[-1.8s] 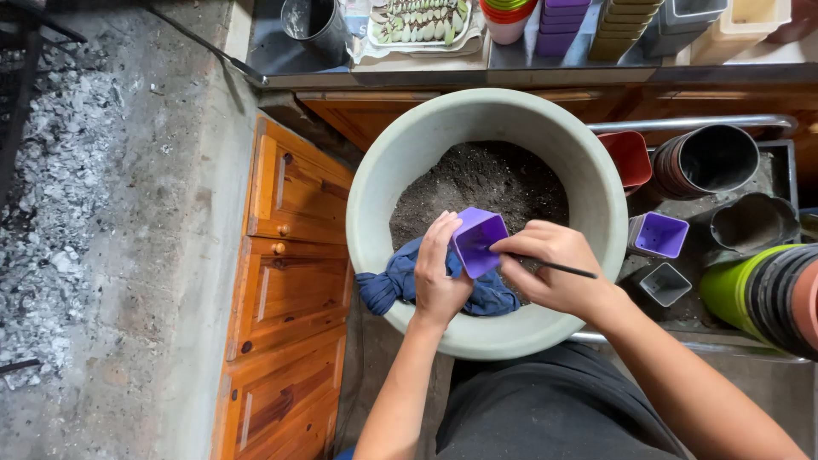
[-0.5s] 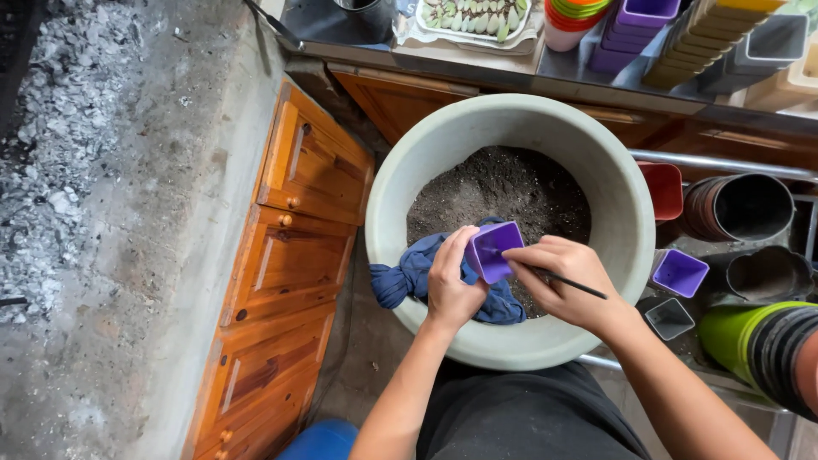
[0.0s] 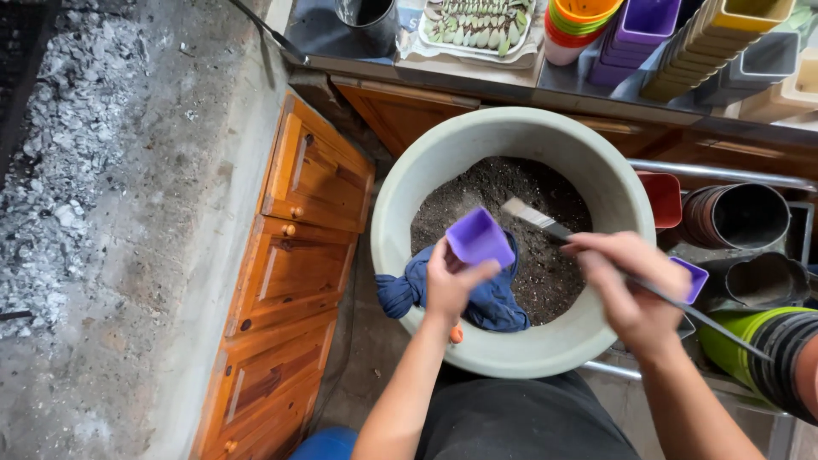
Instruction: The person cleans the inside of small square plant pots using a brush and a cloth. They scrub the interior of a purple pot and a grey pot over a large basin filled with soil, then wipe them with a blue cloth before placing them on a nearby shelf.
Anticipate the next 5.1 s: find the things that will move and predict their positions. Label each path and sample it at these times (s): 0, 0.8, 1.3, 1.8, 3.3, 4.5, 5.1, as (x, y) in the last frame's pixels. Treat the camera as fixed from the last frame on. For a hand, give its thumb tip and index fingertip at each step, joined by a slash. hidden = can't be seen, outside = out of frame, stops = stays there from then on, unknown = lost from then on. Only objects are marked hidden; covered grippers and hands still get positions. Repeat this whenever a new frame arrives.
purple square pot: (479, 240) (514, 233) (511, 232) (507, 229) stops
black-handled paintbrush: (626, 275) (583, 291) (586, 298) (589, 296) (597, 289) (562, 302) (576, 300)
left hand: (498, 266)/(469, 231) (495, 220)/(512, 245) (489, 221)/(511, 245) (486, 217)/(508, 242) stops
right hand: (587, 253)/(573, 243) (555, 265)/(543, 259) (554, 273)/(544, 266) (556, 274)/(547, 267) (571, 265)/(561, 259) (530, 279)/(521, 272) (536, 275)/(524, 267)

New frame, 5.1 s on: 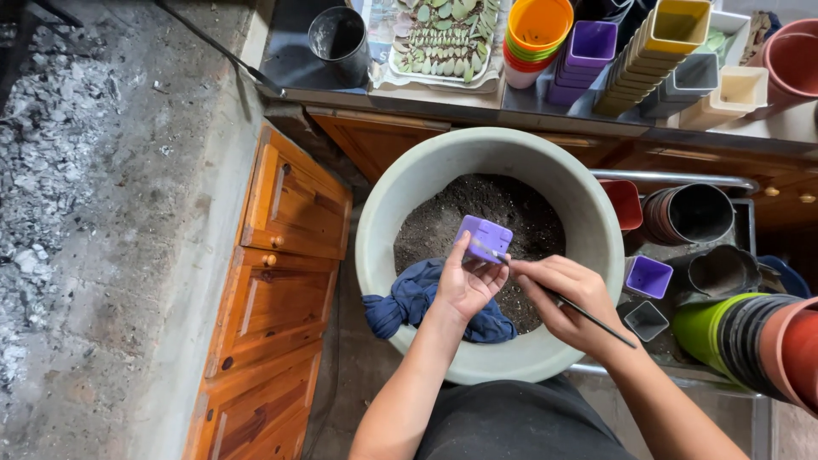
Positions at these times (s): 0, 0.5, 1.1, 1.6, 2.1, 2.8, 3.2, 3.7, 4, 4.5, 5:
purple square pot: (484, 239) (488, 241) (484, 247) (482, 241) (480, 241) (482, 232) (479, 237) (497, 249) (498, 251) (508, 259) (506, 258)
black-handled paintbrush: (560, 298) (557, 279) (557, 281) (552, 314) (564, 295) (573, 300) (619, 279) (545, 304) (544, 299) (548, 285) (547, 290)
left hand: (467, 229)/(485, 252) (473, 230)/(487, 255) (471, 234)/(481, 260) (467, 230)/(480, 255) (466, 230)/(479, 254) (482, 235)/(458, 221) (488, 259)/(447, 217) (484, 269)/(479, 228) (482, 275)/(481, 231) (485, 280)/(501, 239) (480, 281)/(498, 236)
right hand: (521, 278)/(509, 271) (526, 266)/(519, 266) (528, 268)/(517, 267) (508, 299)/(498, 296) (538, 268)/(526, 260) (542, 276)/(535, 268) (601, 270)/(582, 256) (517, 276)/(505, 279) (518, 281)/(506, 280) (523, 277)/(520, 278) (526, 280)/(523, 282)

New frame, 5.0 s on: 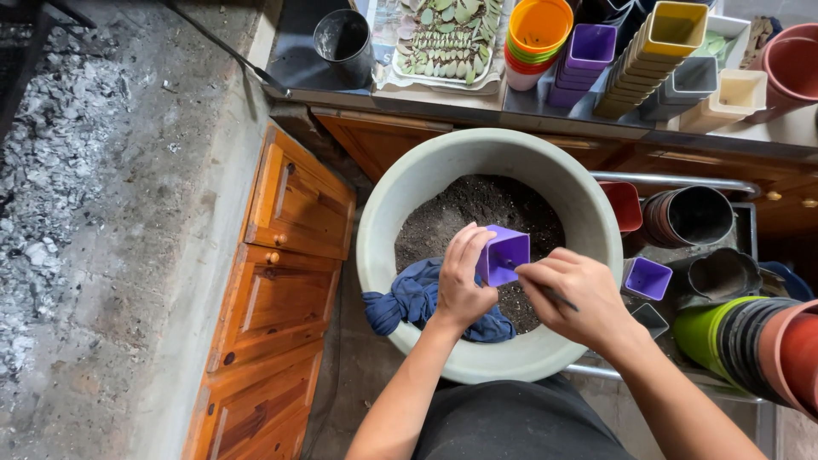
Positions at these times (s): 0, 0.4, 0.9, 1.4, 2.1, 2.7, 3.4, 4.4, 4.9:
purple square pot: (504, 256) (498, 255) (444, 240) (437, 245) (458, 289) (451, 278) (452, 261) (471, 258) (483, 248)
black-handled paintbrush: (543, 286) (543, 291) (614, 239) (492, 284) (491, 235) (470, 240) (485, 221) (496, 211) (505, 210)
blue cloth: (426, 298) (426, 298) (426, 298) (452, 298) (444, 296) (449, 296) (456, 267) (432, 275) (422, 282)
left hand: (478, 278)/(496, 233) (475, 278)/(490, 234) (433, 239)/(444, 246) (418, 240)/(432, 257) (459, 298)/(445, 271) (454, 285)/(447, 260) (475, 277)/(432, 253) (480, 280)/(447, 237) (492, 286)/(462, 255)
right hand: (523, 276)/(519, 279) (518, 275)/(507, 274) (611, 263)/(594, 242) (471, 308)/(500, 308) (474, 268)/(476, 265) (472, 272)/(475, 273) (474, 260)/(480, 256) (478, 270)/(490, 235) (470, 261)/(496, 230)

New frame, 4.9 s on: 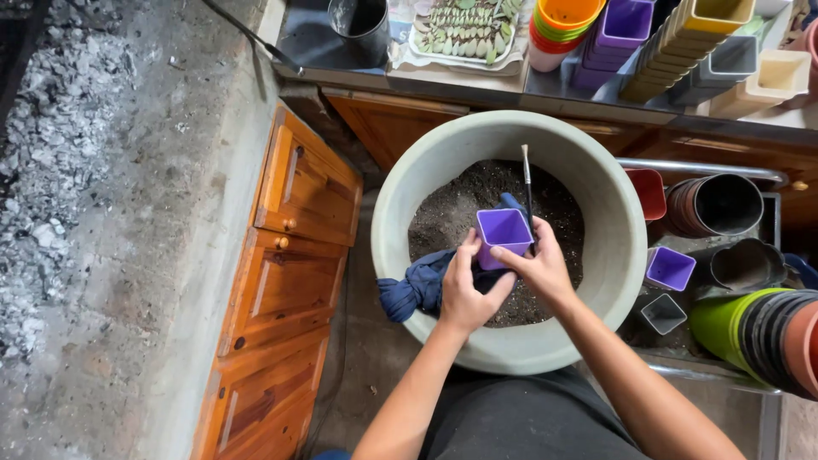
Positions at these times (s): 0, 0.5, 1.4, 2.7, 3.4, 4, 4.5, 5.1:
purple square pot: (504, 236) (464, 240) (446, 243) (492, 224) (588, 101) (621, 20) (647, 4) (642, 17)
black-handled paintbrush: (528, 198) (529, 220) (557, 251) (606, 248) (630, 256) (677, 311) (688, 315) (708, 323)
blue cloth: (441, 271) (474, 268) (510, 275) stops
left hand: (513, 276)/(482, 244) (470, 243)/(447, 232) (431, 231)/(444, 244) (477, 217)/(500, 241) (603, 131)/(564, 94) (649, 42)/(597, 22) (682, 15)/outside (666, 24)/outside
right hand: (490, 250)/(516, 219) (501, 259)/(509, 250) (571, 273)/(568, 267) (615, 275)/(605, 272) (610, 273)/(602, 275) (500, 269)/(498, 271) unknown

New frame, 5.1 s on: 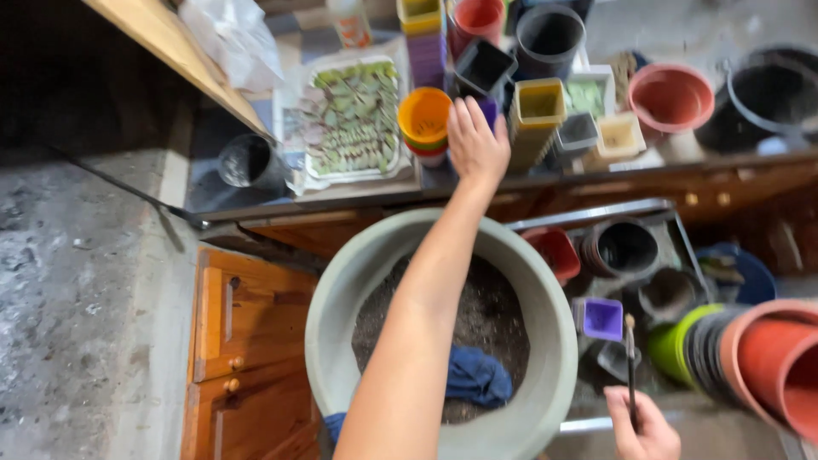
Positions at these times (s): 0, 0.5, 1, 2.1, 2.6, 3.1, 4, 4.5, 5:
purple square pot: (483, 112) (478, 116) (471, 124) stops
purple square pot: (602, 318) (602, 318) (593, 324) (612, 318) (575, 384) (412, 379) (441, 373) (439, 371) (446, 368)
black-handled paintbrush: (631, 377) (663, 348) (619, 289) (645, 282) (600, 325) (605, 337) (496, 405) (488, 421) (495, 407)
left hand: (501, 117)/(468, 98) (500, 126)/(464, 103) (581, 359)/(571, 332) (634, 392)/(610, 357) (581, 405)/(554, 356) (433, 383)/(382, 366) (444, 381)/(419, 358) (440, 380)/(419, 355) (438, 378)/(425, 350)
right hand: (611, 394)/(609, 394) (631, 372)/(630, 369) (606, 323)/(613, 328) (629, 311)/(640, 319) (596, 369)/(597, 357) (647, 351)/(628, 346) (469, 403)/(461, 395) (459, 408)/(449, 411) (468, 403)/(462, 403)

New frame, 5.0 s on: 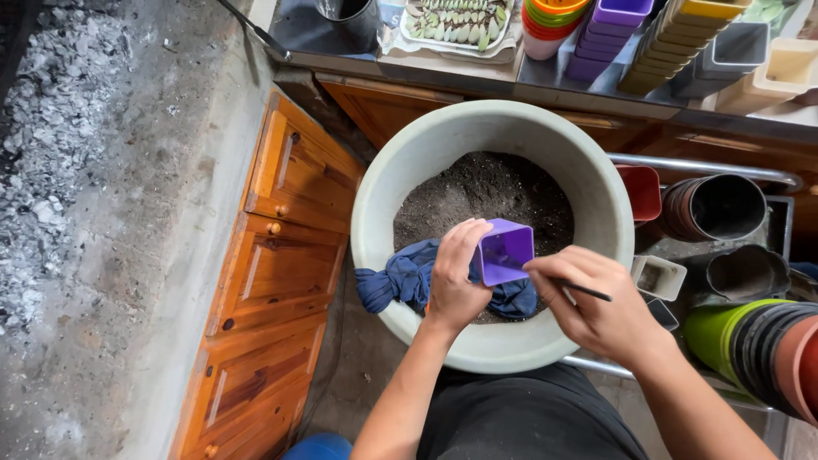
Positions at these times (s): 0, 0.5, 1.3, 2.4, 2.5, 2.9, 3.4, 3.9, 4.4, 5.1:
purple square pot: (505, 252) (507, 255) (488, 249) (476, 239) (476, 239) (465, 242) (470, 242) (463, 213) (519, 208) (522, 194)
black-handled paintbrush: (562, 282) (558, 277) (525, 277) (513, 273) (520, 266) (494, 264) (489, 273) (499, 279) (547, 287) (542, 252)
left hand: (490, 262)/(492, 226) (500, 269)/(494, 227) (482, 265)/(469, 225) (465, 250)/(456, 217) (465, 249)/(456, 216) (456, 251)/(448, 217) (458, 254)/(454, 219) (441, 203)/(474, 215) (501, 192)/(520, 218) (504, 178)/(524, 204)
right hand: (535, 271)/(527, 270) (534, 271)/(525, 274) (512, 276)/(508, 276) (490, 264)/(483, 267) (495, 259)/(487, 261) (478, 252)/(471, 254) (472, 254)/(462, 254) (503, 300)/(500, 272) (545, 291)/(537, 280) (539, 255)/(534, 241)

